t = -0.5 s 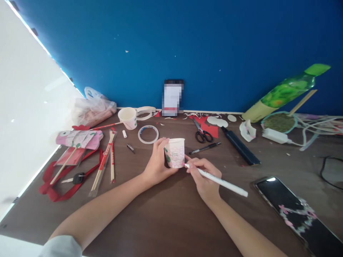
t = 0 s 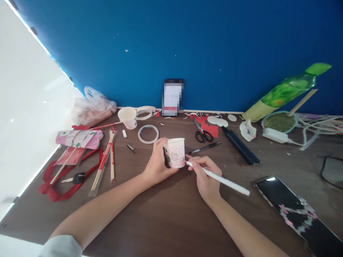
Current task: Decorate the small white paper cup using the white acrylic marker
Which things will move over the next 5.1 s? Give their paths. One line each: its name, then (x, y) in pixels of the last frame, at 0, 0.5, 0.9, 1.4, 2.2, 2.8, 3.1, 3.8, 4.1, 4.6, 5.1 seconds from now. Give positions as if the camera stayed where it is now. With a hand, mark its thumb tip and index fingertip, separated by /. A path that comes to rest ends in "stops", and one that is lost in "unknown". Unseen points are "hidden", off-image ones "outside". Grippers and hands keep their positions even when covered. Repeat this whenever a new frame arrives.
white acrylic marker: (218, 178) (214, 182) (214, 184) (217, 184) (218, 185) (216, 186) (215, 186) (218, 185) (218, 182) stops
right hand: (192, 160)/(193, 168) (191, 160)/(191, 160) (189, 164)/(192, 166) (188, 165)/(194, 172) (189, 166)/(194, 173) (189, 166)/(192, 171) (187, 166)/(191, 170) (189, 165)/(193, 170) (191, 163)/(194, 169) stops

